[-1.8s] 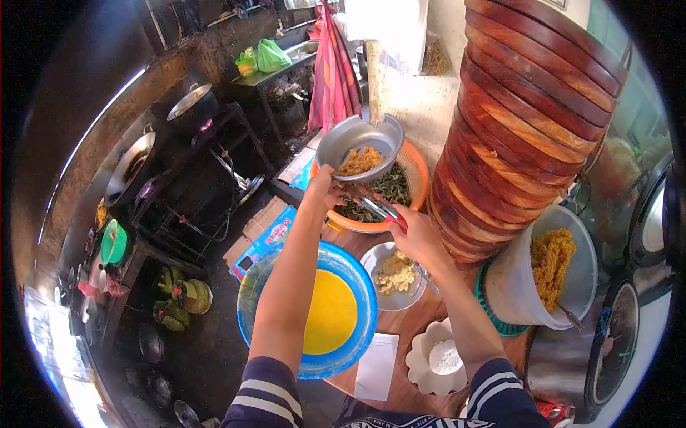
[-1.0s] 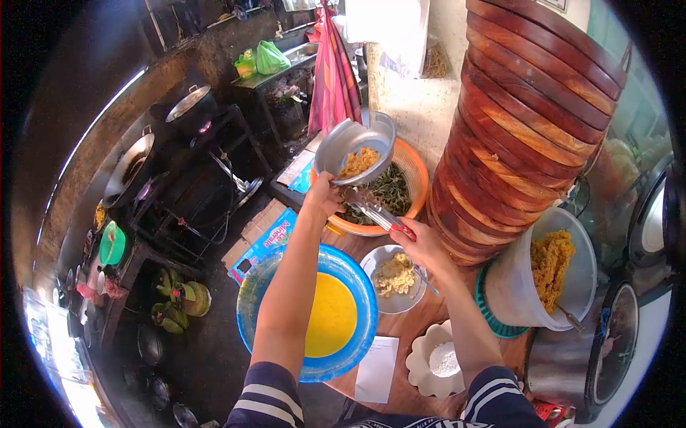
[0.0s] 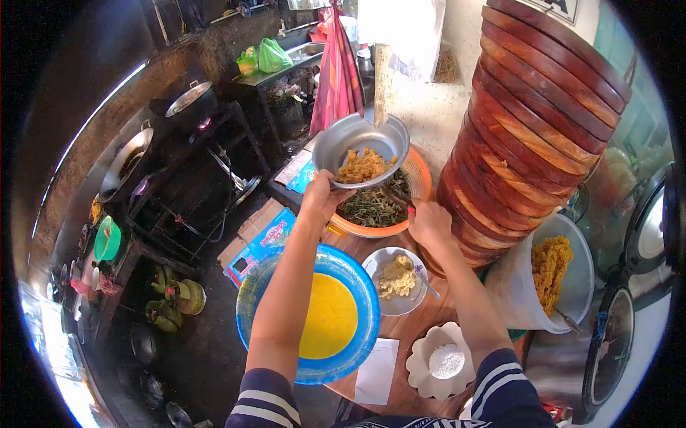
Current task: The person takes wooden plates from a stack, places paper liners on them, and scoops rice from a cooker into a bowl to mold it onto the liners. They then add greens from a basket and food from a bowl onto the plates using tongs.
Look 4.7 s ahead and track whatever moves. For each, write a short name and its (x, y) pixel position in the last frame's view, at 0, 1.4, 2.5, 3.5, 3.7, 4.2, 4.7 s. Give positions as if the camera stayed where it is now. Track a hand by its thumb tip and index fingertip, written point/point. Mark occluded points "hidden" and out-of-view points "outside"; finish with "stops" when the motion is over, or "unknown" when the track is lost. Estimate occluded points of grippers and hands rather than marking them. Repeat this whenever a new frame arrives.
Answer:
grey bowl of fried food: (361, 152) (360, 412) (342, 420) (344, 422) stops
red-handled metal tongs: (401, 201) (389, 209) (399, 205) (403, 201) (402, 209) (394, 207) (420, 225)
left hand: (331, 173)/(339, 175) outside outside outside outside outside outside
right hand: (413, 214)/(417, 210) (414, 207)/(417, 204) (419, 205)/(412, 193) (423, 205)/(414, 192) (413, 207)/(412, 199) (410, 208)/(407, 200) (441, 234)/(437, 216)

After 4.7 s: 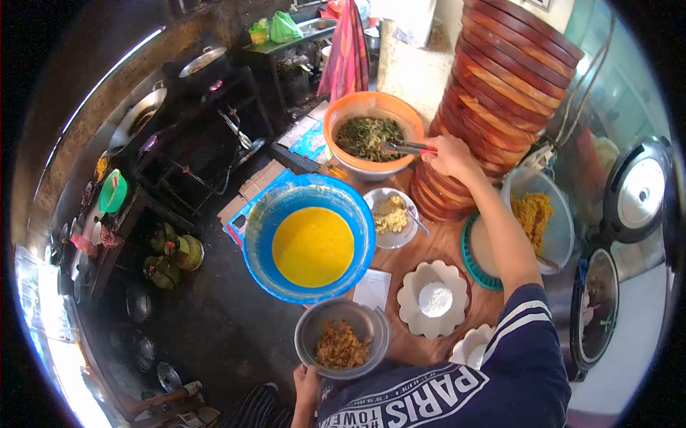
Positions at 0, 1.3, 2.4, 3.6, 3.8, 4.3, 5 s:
red-handled metal tongs: (412, 149) (472, 286) (385, 145) (475, 300) (469, 301) (483, 291) (383, 157)
small clump of cooked greens: (387, 148) (447, 280) stops
right hand: (428, 156)/(425, 144) (487, 300)/(488, 290) (392, 148)/(391, 147) (486, 316)/(487, 303) (481, 315)/(482, 303) (495, 307)/(499, 290) (399, 164)/(407, 150)

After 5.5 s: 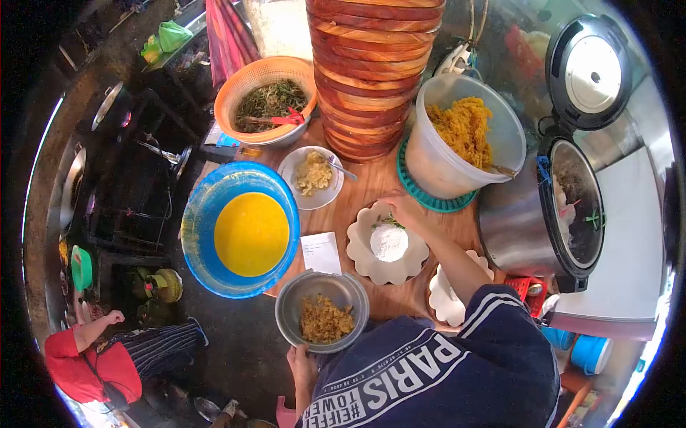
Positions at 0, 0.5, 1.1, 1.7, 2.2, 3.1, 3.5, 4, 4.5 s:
grey bowl of fried food: (322, 311) (321, 320) (321, 322) (318, 319) (305, 323) stops
red-handled metal tongs: (277, 119) (277, 119) (277, 119) (277, 119) (268, 109) (278, 90) (278, 97) (281, 98) (279, 88)
left hand: (304, 346)/(307, 343) (310, 353)/(311, 355) (311, 356)/(312, 360) (311, 355)/(315, 354) (297, 355)/(299, 356) (289, 344)/(297, 344) stops
right hand: (389, 204)/(382, 198) (380, 206)/(382, 202) (398, 203)/(398, 204) (352, 152)/(356, 145) (271, 110)/(283, 104) (284, 92)/(293, 83) (282, 95)/(282, 94) (290, 99)/(295, 91) (288, 87)/(293, 84)

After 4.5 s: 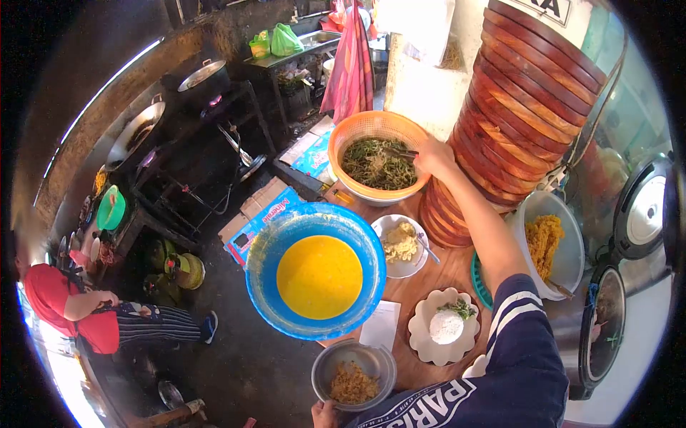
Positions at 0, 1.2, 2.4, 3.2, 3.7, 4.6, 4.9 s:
grey bowl of fried food: (354, 376) (352, 375) (363, 383) (425, 408) (421, 407) (413, 403) (393, 399)
red-handled metal tongs: (406, 154) (410, 165) (485, 220) (519, 380) (525, 380) (537, 385) (549, 351)
small clump of cooked greens: hidden hidden (442, 187) (507, 368) stops
left hand: (330, 398)/(337, 398) (328, 398)/(334, 396) (334, 403)/(337, 400) (398, 426)/(401, 420) (393, 427)/(393, 425) (383, 426)/(386, 424) (365, 425)/(367, 423)
right hand: (420, 159)/(424, 158) (417, 175)/(424, 165) (501, 244)/(507, 227) (529, 390)/(529, 389) (534, 391)/(535, 389) (540, 398)/(543, 391) (551, 377)/(555, 366)

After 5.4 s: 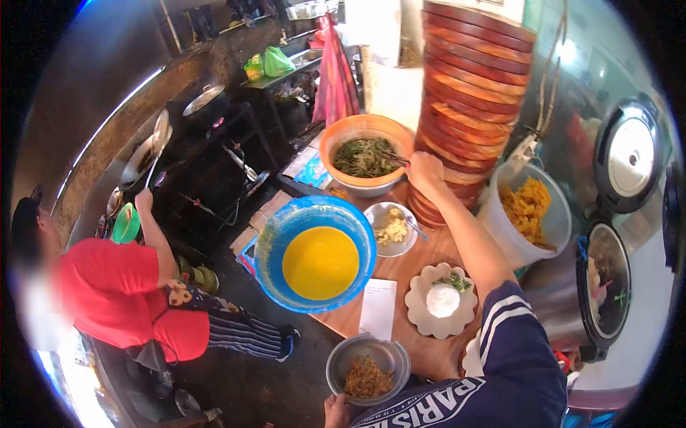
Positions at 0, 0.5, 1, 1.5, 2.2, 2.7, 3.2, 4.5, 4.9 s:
grey bowl of fried food: (368, 369) (347, 360) (349, 358) (357, 364) (421, 356) (436, 372) (410, 366) (368, 346) (366, 355)
red-handled metal tongs: (400, 159) (386, 149) (383, 149) (390, 166) (544, 357) (534, 356) (540, 338) (381, 142) (381, 141)
left hand: (346, 393)/(343, 398) (326, 381)/(330, 382) (327, 382)/(327, 385) (334, 386)/(334, 387) (389, 374)/(391, 369) (406, 388)/(409, 384) (381, 387)/(383, 384) (346, 370)/(348, 368) (342, 380)/(345, 380)
right hand: (410, 167)/(414, 163) (394, 150)/(395, 151) (398, 145)/(398, 147) (403, 172)/(407, 168) (550, 370)/(552, 363) (540, 367)/(540, 365) (548, 354)/(551, 346) (396, 137)/(396, 138) (396, 141)/(396, 143)

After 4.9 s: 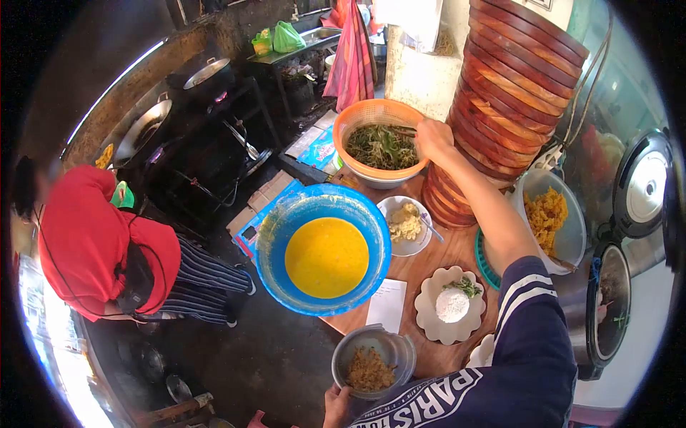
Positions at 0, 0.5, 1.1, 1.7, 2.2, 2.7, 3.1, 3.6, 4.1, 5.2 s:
grey bowl of fried food: (373, 362) (370, 362) (372, 357) (368, 360) (377, 359) (382, 362) (399, 365) (402, 366) (417, 355) (451, 320)
red-handled metal tongs: (408, 132) (413, 140) (421, 135) (411, 141) (422, 148) (495, 220) (509, 298) (504, 305) (496, 306) (479, 352)
leafy clump of cooked greens: hidden hidden hidden (381, 150) (390, 143) (450, 194) (482, 290) stops
left hand: (348, 387)/(351, 386) (346, 388)/(348, 385) (346, 381)/(348, 380) (345, 383)/(346, 385) (350, 381)/(352, 380) (355, 384)/(357, 380) (370, 387)/(372, 383) (373, 387)/(376, 383) (386, 375)/(388, 371) (421, 343)/(423, 337)
right hand: (425, 134)/(425, 136) (423, 143)/(422, 144) (440, 140)/(438, 141) (418, 153)/(418, 156) (439, 152)/(439, 154) (509, 243)/(511, 227) (517, 310)/(519, 301) (514, 315)/(514, 310) (500, 316)/(502, 308) (490, 369)/(494, 353)

